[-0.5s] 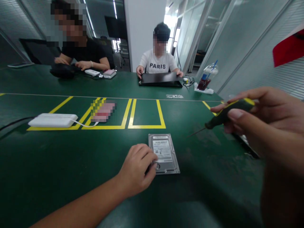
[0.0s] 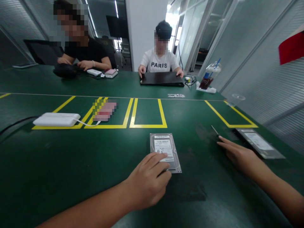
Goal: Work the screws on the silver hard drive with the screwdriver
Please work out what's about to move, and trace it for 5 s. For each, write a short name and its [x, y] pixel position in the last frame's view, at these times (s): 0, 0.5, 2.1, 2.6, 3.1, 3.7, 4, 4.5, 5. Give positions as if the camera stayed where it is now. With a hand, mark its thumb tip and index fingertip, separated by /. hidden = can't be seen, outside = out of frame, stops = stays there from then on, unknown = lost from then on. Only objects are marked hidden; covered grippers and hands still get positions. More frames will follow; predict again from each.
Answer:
black and yellow screwdriver: [221, 138] [224, 144] stops
small screw: hidden hidden hidden hidden hidden [171, 147] [165, 156] [168, 162] [169, 160]
left hand: [165, 183]/[171, 177] [166, 181]/[171, 177] [166, 179]/[171, 176] [167, 179]/[172, 175] [166, 178]/[172, 173] [159, 166]/[163, 162] [161, 162]/[164, 161] [165, 165]/[168, 165] [166, 165]/[168, 166]
right hand: [225, 153]/[214, 144] [246, 154]/[243, 152] unknown

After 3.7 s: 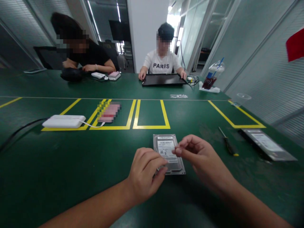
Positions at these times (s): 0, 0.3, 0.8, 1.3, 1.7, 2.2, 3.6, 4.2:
silver hard drive: [168, 153] [167, 152] [167, 152] [167, 152] [167, 154] [168, 155] [153, 156] [154, 157]
small screw: [175, 148] [169, 157] [172, 163] [173, 161] hidden hidden hidden hidden
left hand: [163, 167]/[166, 163] [165, 163]/[168, 162] [168, 166]/[172, 166] [169, 166]/[172, 166] [166, 151]/[167, 154] [160, 144]/[161, 147] [165, 150]/[164, 151] [167, 148]/[165, 153]
right hand: [175, 150]/[181, 147] [171, 158]/[175, 154] [173, 167]/[177, 162] [174, 163]/[174, 162] [179, 173]/[173, 149] [184, 178]/[172, 146] [170, 181]/[164, 146] [171, 170]/[166, 146]

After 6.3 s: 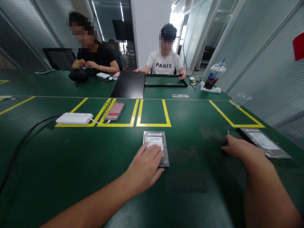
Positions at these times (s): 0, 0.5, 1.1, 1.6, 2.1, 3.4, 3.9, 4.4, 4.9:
black and yellow screwdriver: [228, 134] [203, 128] [194, 136] [197, 137] [198, 131] [188, 131] [185, 133] [185, 134] [180, 135]
right hand: [223, 146]/[226, 144] [205, 127]/[207, 122] [200, 125]/[196, 128] [204, 124]/[200, 127] [204, 126]/[202, 122] [191, 128]/[190, 125] [187, 131]/[187, 128] [186, 133]/[187, 129] [178, 137]/[182, 125]

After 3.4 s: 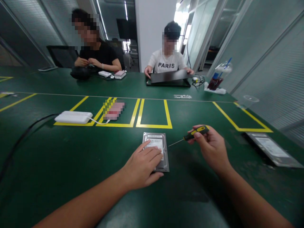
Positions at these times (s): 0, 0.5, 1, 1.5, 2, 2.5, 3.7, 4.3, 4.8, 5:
black and yellow screwdriver: [191, 136] [188, 137] [188, 138] [184, 140] [173, 134] [173, 134] [173, 137] stops
right hand: [194, 132]/[194, 129] [190, 134]/[190, 131] [189, 137]/[190, 132] [180, 141]/[185, 129] [169, 133]/[173, 131] [173, 135]/[172, 128] [175, 131]/[176, 129] [176, 133]/[175, 131] [176, 130]/[174, 124] [174, 130]/[175, 128]

